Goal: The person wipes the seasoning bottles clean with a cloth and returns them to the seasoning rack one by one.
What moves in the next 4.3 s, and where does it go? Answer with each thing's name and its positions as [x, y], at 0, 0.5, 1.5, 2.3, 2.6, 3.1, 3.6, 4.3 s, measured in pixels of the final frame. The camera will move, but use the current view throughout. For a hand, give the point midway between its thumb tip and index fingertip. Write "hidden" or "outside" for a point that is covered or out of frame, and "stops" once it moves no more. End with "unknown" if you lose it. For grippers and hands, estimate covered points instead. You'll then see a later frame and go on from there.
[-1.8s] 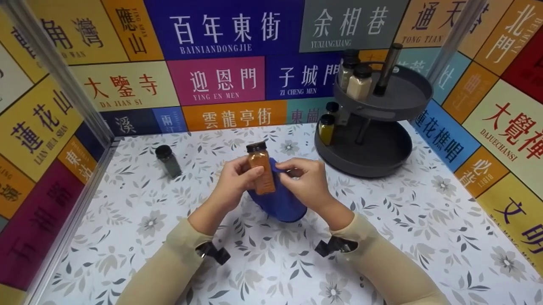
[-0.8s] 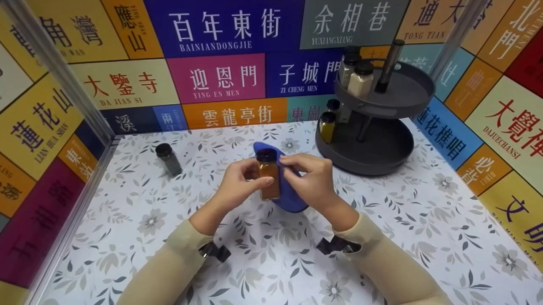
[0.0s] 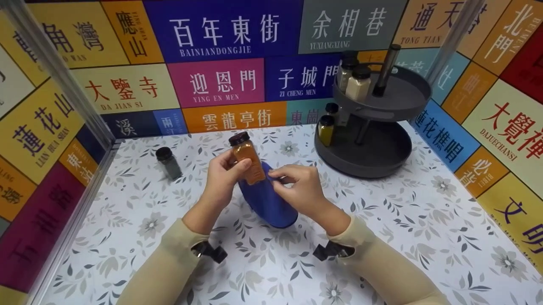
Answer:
orange spice bottle with black cap: [247, 158] [261, 170] [270, 176] [249, 160] [257, 164] [274, 181] [270, 177] [255, 164]
blue cloth: [269, 198] [284, 194] [288, 187] [271, 192] [276, 196] [294, 192] [287, 185] [277, 192]
left hand: [258, 151] [271, 164] [279, 172] [260, 153] [266, 159] [284, 173] [279, 172] [265, 157]
right hand: [277, 174] [280, 168] [287, 161] [277, 173] [284, 167] [290, 159] [287, 164] [281, 169]

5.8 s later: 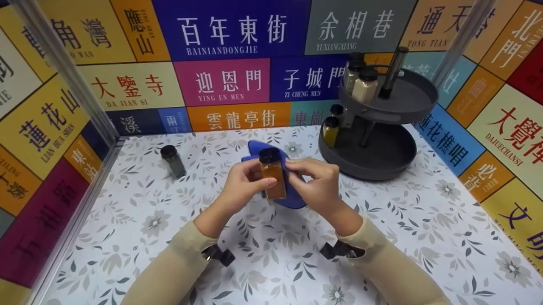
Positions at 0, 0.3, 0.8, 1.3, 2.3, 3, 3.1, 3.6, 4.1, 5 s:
orange spice bottle with black cap: [272, 174] [259, 163] [260, 165] [277, 178] [260, 165] [256, 163] [256, 164] [256, 163] [258, 165] [265, 170]
blue cloth: [290, 186] [283, 189] [280, 197] [296, 187] [282, 194] [282, 200] [285, 201] [275, 201] [285, 198] [288, 192]
left hand: [281, 168] [269, 157] [268, 159] [286, 171] [268, 158] [263, 156] [264, 158] [263, 158] [267, 161] [272, 168]
right hand: [291, 163] [284, 172] [287, 168] [295, 161] [295, 156] [291, 162] [293, 160] [285, 165] [295, 158] [298, 156]

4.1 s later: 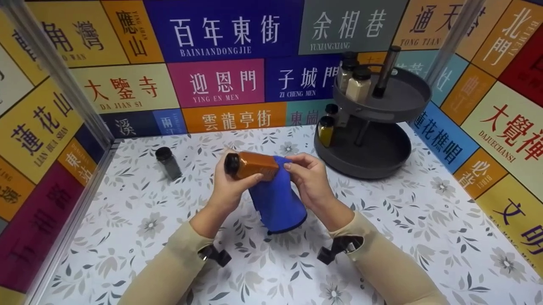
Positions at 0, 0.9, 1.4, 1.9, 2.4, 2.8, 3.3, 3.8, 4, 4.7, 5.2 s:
orange spice bottle with black cap: [252, 165] [259, 171] [252, 165] [256, 168] [253, 166] [248, 163] [233, 157] [258, 168] [272, 163] [314, 137] [335, 137]
blue cloth: [278, 198] [281, 192] [274, 200] [274, 197] [275, 194] [269, 201] [268, 212] [287, 212] stops
left hand: [262, 161] [266, 168] [262, 162] [265, 165] [262, 163] [257, 161] [244, 152] [267, 164] [280, 159] [321, 136] [343, 135]
right hand: [290, 158] [292, 156] [287, 161] [286, 162] [288, 159] [282, 163] [284, 168] [317, 155] [334, 151] [351, 159] [358, 161]

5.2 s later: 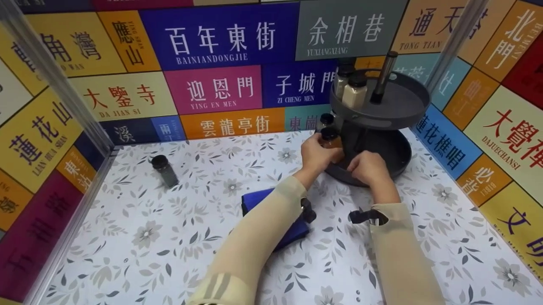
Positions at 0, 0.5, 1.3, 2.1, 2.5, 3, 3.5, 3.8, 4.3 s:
orange spice bottle with black cap: [332, 144] [339, 151] [338, 156] stops
blue cloth: [287, 227] [287, 227] [287, 227] [272, 223] [271, 223] [271, 222] [269, 219] [265, 195] [277, 180]
dark green spice bottle with black cap: [165, 171] [165, 171] [165, 171] [165, 171] [165, 171] [163, 173] [183, 162] [217, 170] [257, 186]
left hand: [340, 142] [343, 151] [291, 157] [204, 151] [165, 151] [171, 163] [196, 156] [227, 164] [267, 182]
right hand: [356, 168] [356, 168] [358, 170] [293, 180] [291, 190] [291, 190] [288, 182] [292, 166] [294, 158]

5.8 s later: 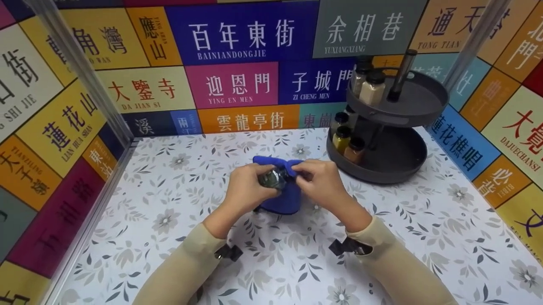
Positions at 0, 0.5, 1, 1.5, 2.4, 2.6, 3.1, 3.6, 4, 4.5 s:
blue cloth: [284, 191] [295, 191] [288, 200] [298, 192] [297, 193] [291, 196] [296, 193] [297, 194] [289, 199] [295, 199]

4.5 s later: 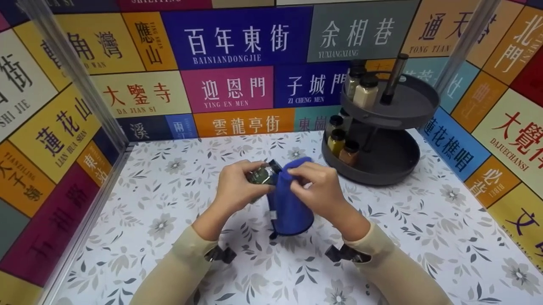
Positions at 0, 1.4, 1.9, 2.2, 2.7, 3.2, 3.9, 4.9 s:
blue cloth: [292, 202] [288, 188] [295, 203] [295, 196] [294, 193] [289, 192] [285, 185] [287, 205]
dark green spice bottle with black cap: [263, 175] [267, 181] [271, 187] [272, 182] [268, 181] [267, 178] [274, 181] [268, 172]
left hand: [276, 172] [279, 179] [281, 184] [283, 181] [282, 178] [281, 176] [284, 172] [278, 164]
right hand: [295, 172] [290, 174] [293, 170] [297, 167] [296, 171] [295, 173] [300, 162] [290, 176]

